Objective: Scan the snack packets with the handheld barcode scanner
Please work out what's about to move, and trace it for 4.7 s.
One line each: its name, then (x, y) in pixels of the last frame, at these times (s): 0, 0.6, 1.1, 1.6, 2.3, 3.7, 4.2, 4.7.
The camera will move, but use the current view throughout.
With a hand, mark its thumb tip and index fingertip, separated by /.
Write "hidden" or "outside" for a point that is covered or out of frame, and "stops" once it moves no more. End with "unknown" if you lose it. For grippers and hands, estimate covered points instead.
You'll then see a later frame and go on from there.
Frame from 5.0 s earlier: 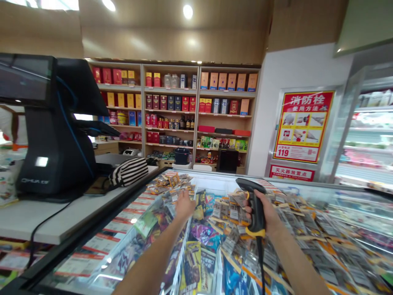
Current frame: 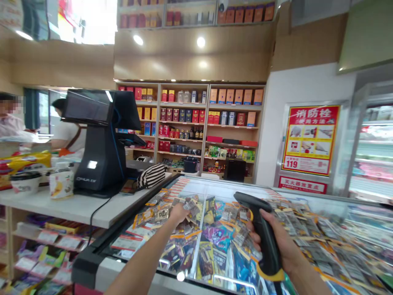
black and yellow barcode scanner: (265, 234) (226, 219) (240, 214) (248, 208) (240, 215) (283, 210) (279, 209) (257, 210)
clear snack packet with orange edge: (186, 210) (192, 194) (203, 196) (208, 193) (211, 200) (237, 214) hidden hidden
left hand: (191, 210)/(187, 211) (187, 201)/(189, 198) (198, 202)/(200, 201) (205, 200)/(205, 197) (206, 202)/(206, 200) (239, 218)/(224, 206) (255, 212)/(241, 200) (197, 216)/(195, 212)
right hand: (259, 213)/(250, 221) (225, 199)/(218, 207) (239, 197)/(231, 201) (248, 193)/(239, 197) (239, 199)/(230, 203) (283, 199)/(278, 200) (279, 199)/(274, 200) (257, 199)/(250, 202)

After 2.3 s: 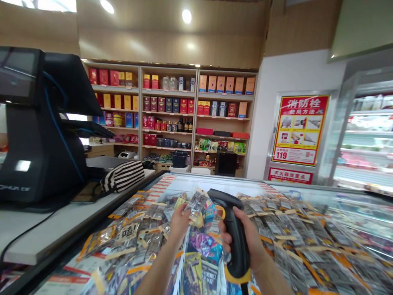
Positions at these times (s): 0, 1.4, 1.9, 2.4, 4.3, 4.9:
black and yellow barcode scanner: (236, 234) (290, 218) (285, 216) (258, 221) (263, 221) (260, 224)
clear snack packet with orange edge: (198, 206) (230, 220) hidden hidden hidden hidden
left hand: (190, 209)/(192, 206) (232, 227)/(215, 211) (252, 218)/(235, 202) (179, 228)/(176, 224) unknown
right hand: (233, 209)/(221, 215) (290, 203)/(283, 205) (285, 203)/(277, 204) (257, 206)/(248, 210) (262, 206)/(258, 211) (259, 209)/(255, 213)

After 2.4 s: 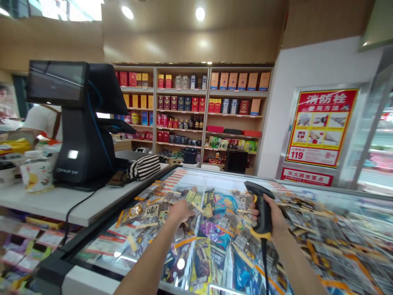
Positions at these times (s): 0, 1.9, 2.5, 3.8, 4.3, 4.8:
black and yellow barcode scanner: (263, 210) (268, 211) (266, 213) (246, 221) (270, 211) (269, 211)
clear snack packet with orange edge: hidden hidden (185, 224) (193, 188) (218, 201) (239, 213)
right hand: (263, 197)/(255, 200) (268, 198)/(264, 202) (265, 200)/(262, 204) (243, 203)/(236, 209) (271, 198)/(265, 201) (270, 198)/(264, 201)

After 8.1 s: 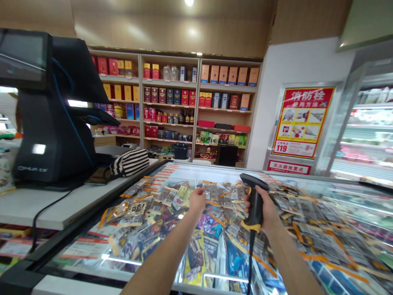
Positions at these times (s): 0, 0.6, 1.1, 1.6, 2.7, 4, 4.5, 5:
black and yellow barcode scanner: (255, 202) (276, 201) (258, 203) (235, 220) (284, 209) (239, 238) (226, 244) (273, 222)
clear snack packet with orange edge: (211, 193) (223, 197) hidden hidden hidden hidden hidden hidden
clear snack packet with orange edge: hidden hidden (172, 194) (183, 188) hidden hidden hidden hidden
clear snack packet with orange edge: hidden hidden hidden hidden hidden (170, 193) (180, 186) hidden
left hand: (203, 196)/(205, 192) (191, 195)/(192, 187) (171, 191)/(170, 188) (179, 187)/(179, 187) unknown
right hand: (254, 188)/(250, 192) (277, 190)/(273, 193) (258, 190)/(251, 194) (230, 199)/(222, 208) (283, 195)/(275, 199) (236, 213)/(228, 222) (222, 215)/(212, 225) (269, 203)/(264, 211)

